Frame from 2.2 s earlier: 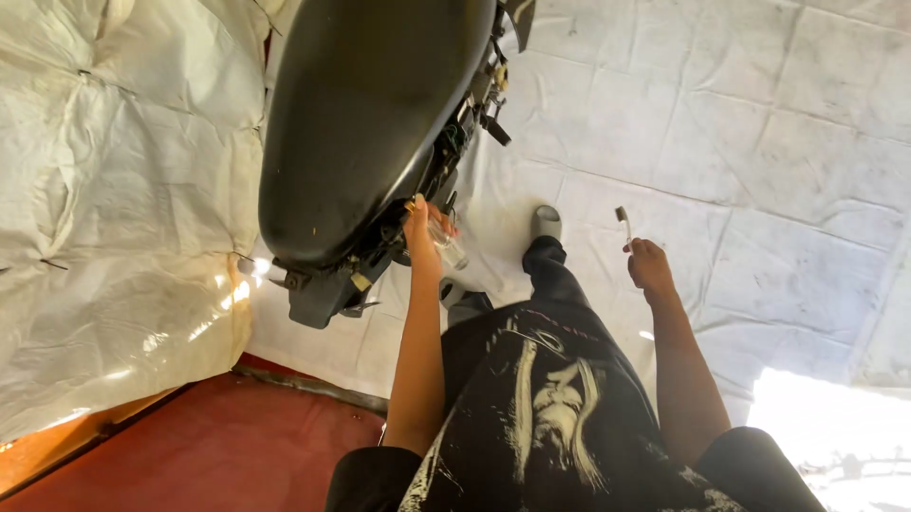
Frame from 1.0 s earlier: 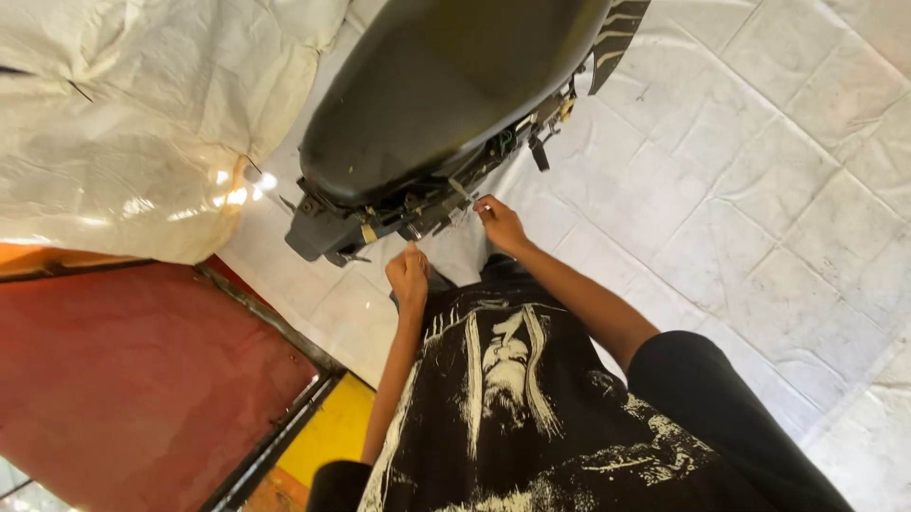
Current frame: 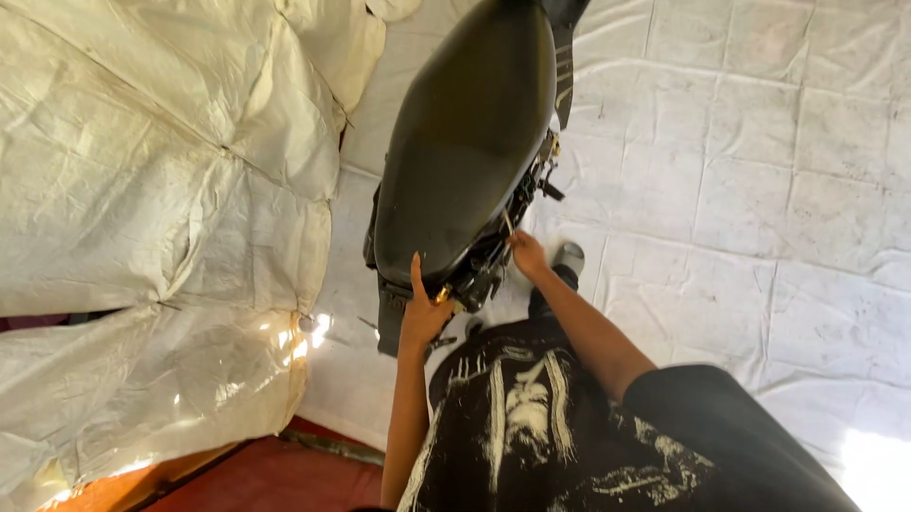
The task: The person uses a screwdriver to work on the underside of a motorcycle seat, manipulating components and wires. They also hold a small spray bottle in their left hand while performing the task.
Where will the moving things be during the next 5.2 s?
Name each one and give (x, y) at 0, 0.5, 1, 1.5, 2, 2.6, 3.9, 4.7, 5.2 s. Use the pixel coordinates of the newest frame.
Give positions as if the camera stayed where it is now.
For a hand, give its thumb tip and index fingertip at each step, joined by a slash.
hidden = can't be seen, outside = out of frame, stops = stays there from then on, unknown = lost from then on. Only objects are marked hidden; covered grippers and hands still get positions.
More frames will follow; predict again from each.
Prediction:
white toothbrush with dark bristles: (510, 226) (498, 241) (502, 239) (510, 232) (502, 244) (510, 217) (518, 217) (524, 203) (529, 208)
right hand: (513, 235)/(507, 242) (502, 247)/(499, 252) (511, 251)/(504, 253) (511, 245)/(502, 257) (506, 255)/(498, 271) (509, 227)/(497, 242) (523, 223)/(522, 243) (531, 207)/(523, 225) (539, 214)/(539, 230)

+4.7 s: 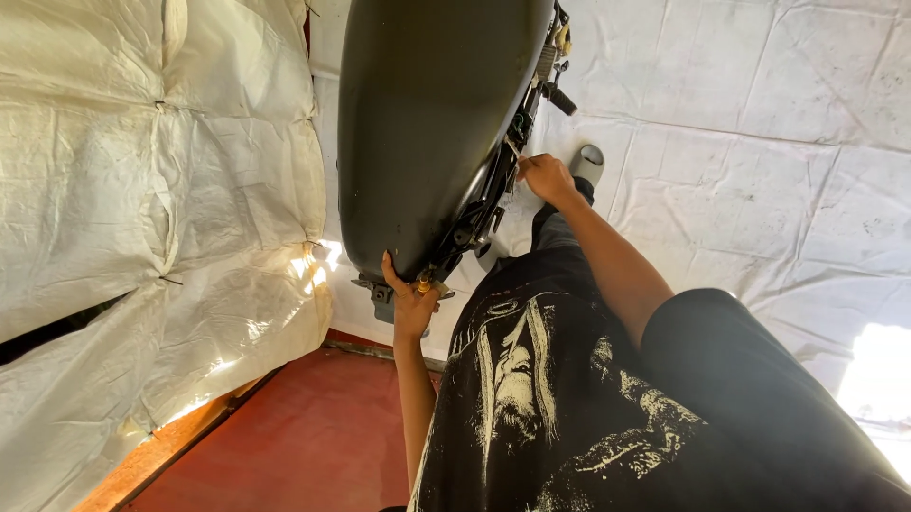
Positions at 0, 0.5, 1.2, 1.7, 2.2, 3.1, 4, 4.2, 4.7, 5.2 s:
small clear spray bottle with gold top: (423, 289) (425, 288) (426, 287) (429, 292) (413, 300) (405, 315) (409, 326) stops
white toothbrush with dark bristles: (517, 156) (522, 165) (536, 163) (529, 173) (497, 245) (479, 236) (475, 247) (471, 260) (491, 242) (483, 247)
left hand: (434, 296)/(384, 253) (437, 289)/(380, 257) (437, 285)/(379, 260) (440, 294)/(391, 259) (427, 296)/(388, 259) (414, 311)/(379, 272) (421, 306)/(381, 267) stops
right hand: (525, 161)/(517, 182) (533, 174)/(536, 189) (546, 167)/(551, 181) (535, 187)/(539, 201) (508, 246)/(507, 259) (487, 248)/(490, 245) (485, 261)/(486, 258) (485, 270)/(490, 269) (502, 252)/(505, 255) (492, 258)/(497, 262)

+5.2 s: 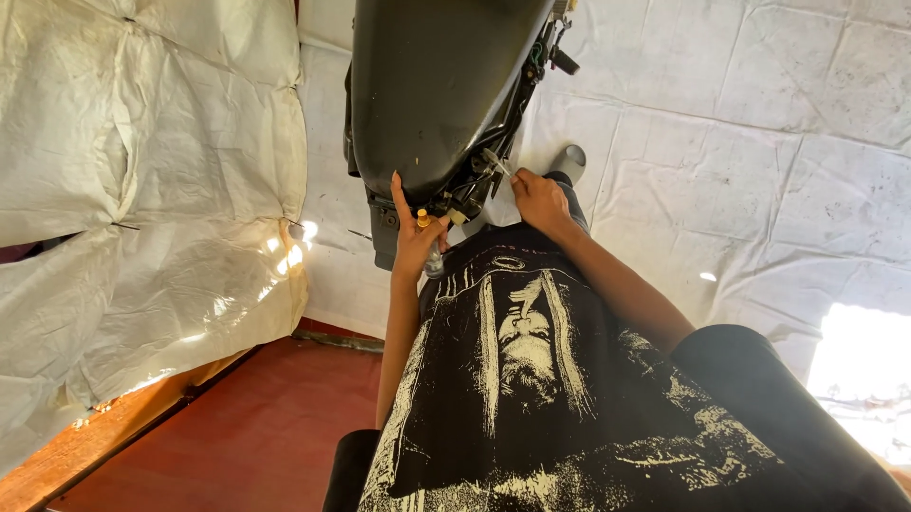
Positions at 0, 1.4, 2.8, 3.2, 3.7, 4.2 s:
small clear spray bottle with gold top: (428, 245) (431, 225) (428, 241) (430, 241) (424, 222) (427, 217)
white toothbrush with dark bristles: (503, 168) (483, 196) (488, 186) (527, 166) (494, 173) (496, 163)
left hand: (443, 218)/(394, 176) (448, 217)/(398, 175) (447, 220)/(392, 177) (450, 220)/(392, 176) (442, 187)/(430, 149) (441, 179)/(442, 165)
right hand: (513, 177)/(515, 187) (495, 205)/(499, 210) (509, 196)/(504, 200) (527, 183)/(517, 188) (494, 180)/(483, 189) (496, 169)/(486, 179)

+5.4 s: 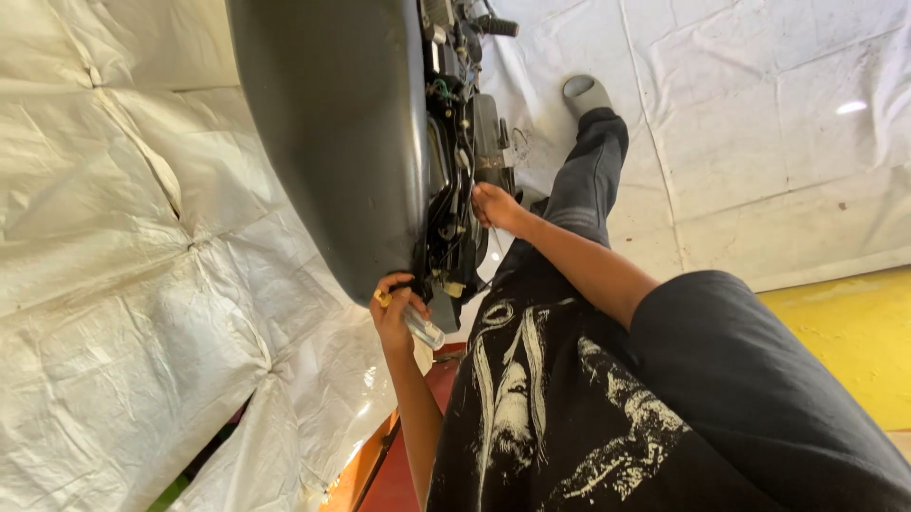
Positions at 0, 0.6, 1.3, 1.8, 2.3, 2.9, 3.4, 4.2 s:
small clear spray bottle with gold top: (414, 321) (424, 316) (421, 314) (421, 313) (423, 314) (422, 313) (418, 313) (430, 308)
white toothbrush with dark bristles: (471, 176) (479, 199) (503, 221) (465, 141) (463, 133) (470, 146) (462, 140) (479, 137)
left hand: (406, 291)/(407, 278) (404, 284)/(408, 276) (398, 285)/(405, 278) (394, 286)/(402, 280) (389, 289)/(402, 282) (386, 293)/(401, 285) (384, 292)/(401, 286) (396, 290)/(410, 283)
right hand: (475, 186)/(470, 203) (480, 206)/(488, 217) (516, 224)/(521, 231) (465, 149)/(461, 164) (466, 143)/(462, 155) (475, 157)/(473, 170) (467, 147)/(464, 164) (487, 138)/(483, 155)

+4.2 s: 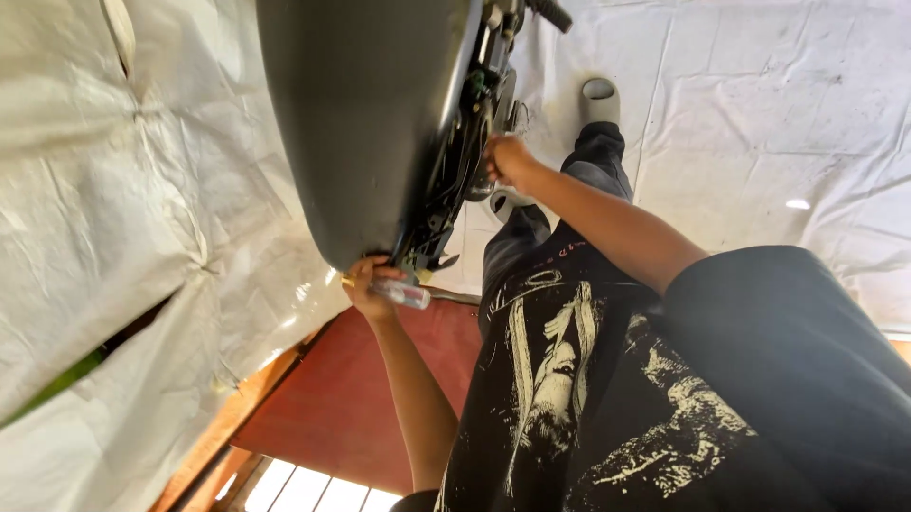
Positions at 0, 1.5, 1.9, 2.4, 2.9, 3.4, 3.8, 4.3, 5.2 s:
small clear spray bottle with gold top: (393, 292) (377, 317) (378, 337) (400, 345) (402, 342) (403, 347) (410, 362) (430, 374) (358, 341)
white toothbrush with dark bristles: (488, 134) (417, 279) (397, 274) (396, 273) (408, 261) (413, 259) (399, 267) (388, 273) (380, 265)
left hand: (365, 267)/(379, 261) (370, 318)/(392, 326) (371, 335)/(393, 346) (384, 334)/(405, 340) (384, 331)/(406, 335) (385, 334)/(406, 338) (386, 344)/(408, 345) (399, 357)/(422, 353) (331, 318)/(356, 320)
right hand: (496, 138)/(487, 154) (424, 287)/(434, 279) (410, 283)/(419, 278) (411, 283)/(420, 282) (420, 271)/(427, 269) (425, 269)/(428, 268) (404, 274)/(412, 270) (402, 281)/(414, 273) (395, 276)/(405, 270)

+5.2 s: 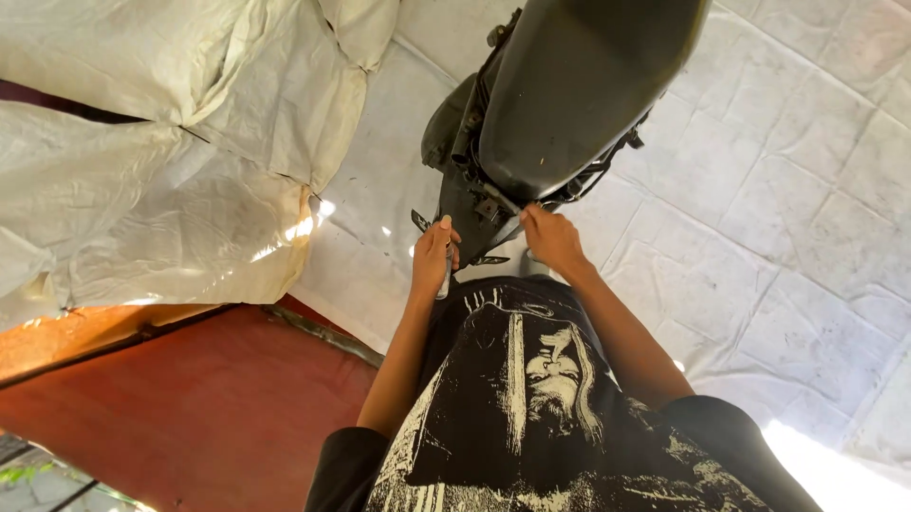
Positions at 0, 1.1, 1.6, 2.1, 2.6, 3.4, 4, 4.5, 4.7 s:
small clear spray bottle with gold top: (446, 266) (397, 259) stops
white toothbrush with dark bristles: (508, 203) (493, 198) (490, 199) (508, 213) (504, 220) (503, 220) (514, 218) (504, 227) (495, 223)
left hand: (445, 220)/(457, 242) (406, 219)/(415, 241) (395, 224)/(405, 246) (400, 226)/(409, 248) stops
right hand: (524, 218)/(525, 222) (506, 213)/(507, 220) (499, 216)/(504, 222) (516, 234)/(513, 242) (512, 240)/(507, 248) (508, 238)/(503, 244) (517, 239)/(512, 247) (507, 244)/(503, 251) (501, 244)/(497, 254)

